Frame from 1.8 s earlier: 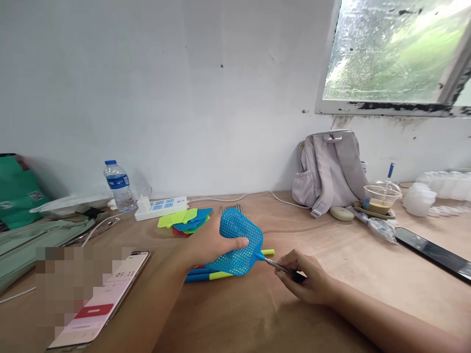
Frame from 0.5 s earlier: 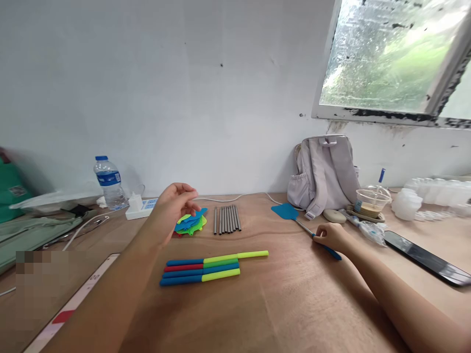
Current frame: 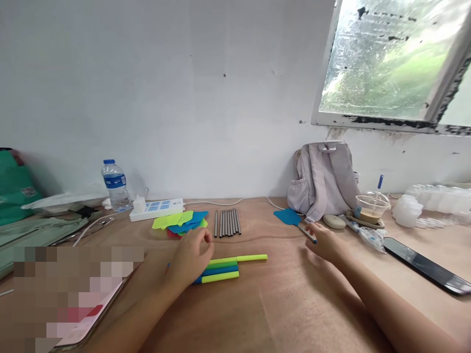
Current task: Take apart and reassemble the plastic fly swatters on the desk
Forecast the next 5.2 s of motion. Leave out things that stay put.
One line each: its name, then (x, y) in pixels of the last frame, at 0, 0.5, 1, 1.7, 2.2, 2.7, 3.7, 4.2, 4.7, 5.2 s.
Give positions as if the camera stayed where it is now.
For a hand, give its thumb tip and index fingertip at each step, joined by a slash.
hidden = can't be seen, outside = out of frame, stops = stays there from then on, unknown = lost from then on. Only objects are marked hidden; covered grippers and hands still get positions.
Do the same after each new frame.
lime mesh swatter head: (164, 222) (164, 222) (164, 222) (173, 219) (193, 210) (221, 299) (215, 290) (214, 298) (214, 301) (209, 304)
lime handle grip: (252, 258) (256, 261) (264, 245) (285, 248) (246, 227) (257, 231) (295, 245) (288, 249) stops
metal telescopic rod: (238, 222) (238, 222) (238, 222) (238, 222) (238, 222) (246, 227) (268, 242) (265, 251) (262, 255) (263, 255)
left hand: (212, 243)/(211, 245) (203, 252)/(205, 253) (169, 238)/(171, 236) (164, 228)/(169, 227) (182, 201)/(181, 199) (234, 261)/(237, 261) (243, 268)/(238, 266) (244, 281)/(240, 277) (245, 286)/(242, 281) (243, 285)/(237, 282)
right hand: (307, 241)/(305, 236) (268, 263)/(260, 258) (277, 242)/(276, 248) (272, 231)/(275, 237) (239, 235)/(244, 233) unknown

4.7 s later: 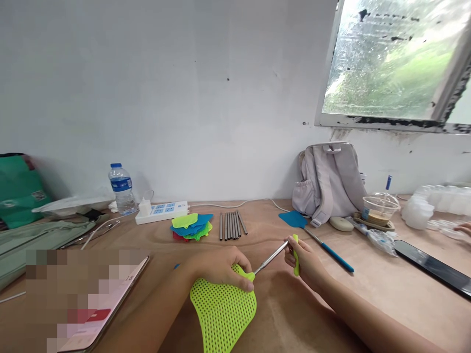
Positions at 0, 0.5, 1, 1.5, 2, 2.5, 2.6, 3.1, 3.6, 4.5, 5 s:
lime mesh swatter head: (224, 306) (220, 309) (208, 314) (205, 318) (232, 221) (226, 254) (231, 260) (233, 262) (241, 259) (240, 251) (242, 262)
lime handle grip: (296, 255) (300, 253) (299, 257) (298, 260) (308, 247) (298, 247) (297, 248) (298, 248) (303, 244) (307, 246) (305, 249)
metal telescopic rod: (271, 258) (272, 257) (267, 265) (266, 270) (280, 230) (274, 248) (276, 251) (278, 252) (283, 247) (286, 246) (288, 252)
left hand: (254, 290)/(250, 285) (252, 289)/(245, 286) (246, 293)/(239, 295) (247, 296)/(236, 300) (217, 212)/(213, 209) (241, 231)/(238, 226) (245, 235)/(241, 231) (246, 235)/(241, 232) (252, 240)/(246, 228) (258, 241)/(255, 225) (261, 249)/(256, 227)
right hand: (287, 236)/(290, 245) (292, 234)/(296, 246) (287, 242)/(294, 255) (284, 246)/(291, 262) (300, 228)/(300, 242) (286, 238)/(297, 254) (286, 241)/(298, 253) (289, 246)/(298, 254) (291, 239)/(301, 249) (295, 239)/(304, 256) (292, 242)/(302, 260)

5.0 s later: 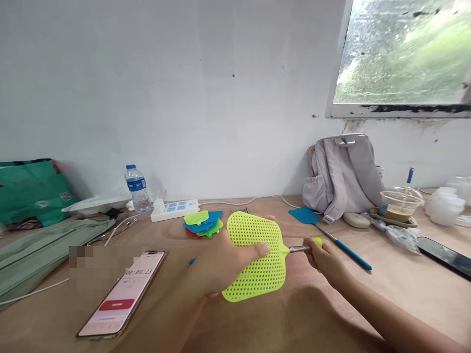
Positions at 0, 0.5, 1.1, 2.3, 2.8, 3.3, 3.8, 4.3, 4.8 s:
lime mesh swatter head: (255, 257) (231, 226) (201, 230) (177, 227) (179, 229) (194, 232) (201, 242) (200, 252) (201, 254)
lime handle grip: (318, 245) (312, 245) (302, 261) (292, 259) (294, 261) (301, 271) (297, 279) stops
metal telescopic rod: (301, 248) (285, 238) (272, 249) (257, 246) (258, 249) (260, 255) (262, 263) (262, 268) (262, 268)
left hand: (274, 244)/(268, 223) (241, 216)/(232, 197) (260, 254)/(275, 250) (251, 247)/(254, 246) (253, 250)/(255, 252) (260, 266)/(254, 266) (259, 259)/(266, 264) (266, 261)/(270, 260) (265, 260)/(270, 263)
right hand: (304, 238)/(315, 257) (300, 240)/(308, 255) (287, 259)/(291, 270) (289, 262)/(275, 246) (291, 266)/(284, 259) (294, 274)/(298, 273) (285, 281)/(291, 276) (284, 284)/(291, 275) (281, 285)/(289, 279)

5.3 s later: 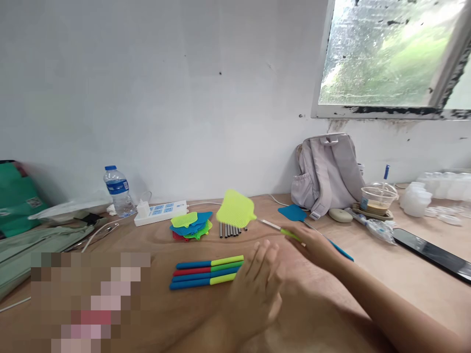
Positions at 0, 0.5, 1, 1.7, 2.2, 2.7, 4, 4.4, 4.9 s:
lime mesh swatter head: (235, 209) (291, 210) stops
lime handle grip: (293, 236) (332, 238) (335, 241) (341, 245) stops
lime handle grip: (227, 278) (227, 278) (227, 278) (227, 278) (227, 278) (227, 279) (235, 274) (240, 280) (250, 297)
metal telescopic rod: (269, 225) (313, 226) stops
metal telescopic rod: (241, 219) (241, 219) (241, 219) (241, 219) (241, 219) (265, 215) (286, 254) (286, 247) (285, 259)
left hand: (276, 286)/(283, 266) (284, 308)/(288, 290) (283, 312)/(284, 299) (269, 306)/(268, 300) (231, 285)/(239, 277) (233, 289)/(241, 281) (239, 279)/(249, 275) (246, 281)/(255, 277) (258, 296)/(263, 292)
right hand: (290, 239)/(281, 230) (325, 233)/(323, 235) (317, 226)/(313, 226) (245, 236)/(242, 233) (247, 228)/(250, 229) (269, 219)/(262, 229) (262, 267)/(260, 264) (261, 261)/(258, 266) (253, 275)/(249, 277)

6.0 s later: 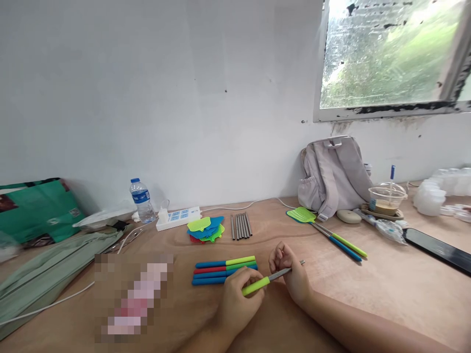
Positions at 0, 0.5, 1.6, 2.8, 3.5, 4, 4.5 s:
lime handle grip: (255, 286) (254, 270) (246, 283) (265, 267) (283, 242) (290, 233) (292, 245)
metal telescopic rod: (286, 271) (270, 246) (242, 238) (247, 234) (272, 213) (273, 209) (264, 234)
left hand: (257, 289)/(264, 288) (257, 268)/(258, 276) (248, 263)/(250, 261) (259, 255)/(261, 258) (195, 236)/(204, 230) (199, 201)/(215, 198) (236, 239)/(229, 243)
right hand: (282, 262)/(282, 260) (288, 228)/(279, 235) (253, 238)/(250, 233) (264, 271)/(259, 263) (281, 241)/(282, 243) (292, 237)/(286, 239) (287, 246)/(285, 248)

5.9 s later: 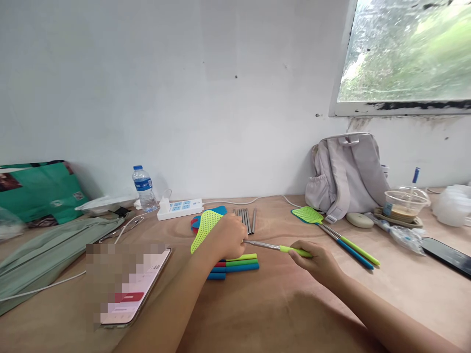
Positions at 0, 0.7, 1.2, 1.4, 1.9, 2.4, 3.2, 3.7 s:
lime mesh swatter head: (208, 230) (210, 227) (225, 213) (228, 224) (230, 226) (237, 210) (306, 210) (306, 210)
lime handle grip: (296, 251) (293, 253) (296, 247) (299, 251) (297, 254) (303, 235) (358, 244) (358, 244)
metal telescopic rod: (262, 244) (262, 244) (267, 233) (269, 240) (270, 244) (275, 224) (330, 225) (330, 225)
left hand: (241, 244)/(238, 248) (248, 243)/(242, 246) (227, 201)/(221, 191) (241, 220)/(243, 209) (245, 224)/(246, 209) (221, 195)/(215, 189) (235, 250)/(240, 252) (240, 267)/(246, 270)
right hand: (290, 253)/(292, 258) (287, 257)/(290, 261) (288, 247)/(290, 252) (287, 251)/(291, 258) (287, 253)/(294, 262) (302, 238)/(296, 233) (302, 237)/(295, 232) (255, 227)/(254, 229)

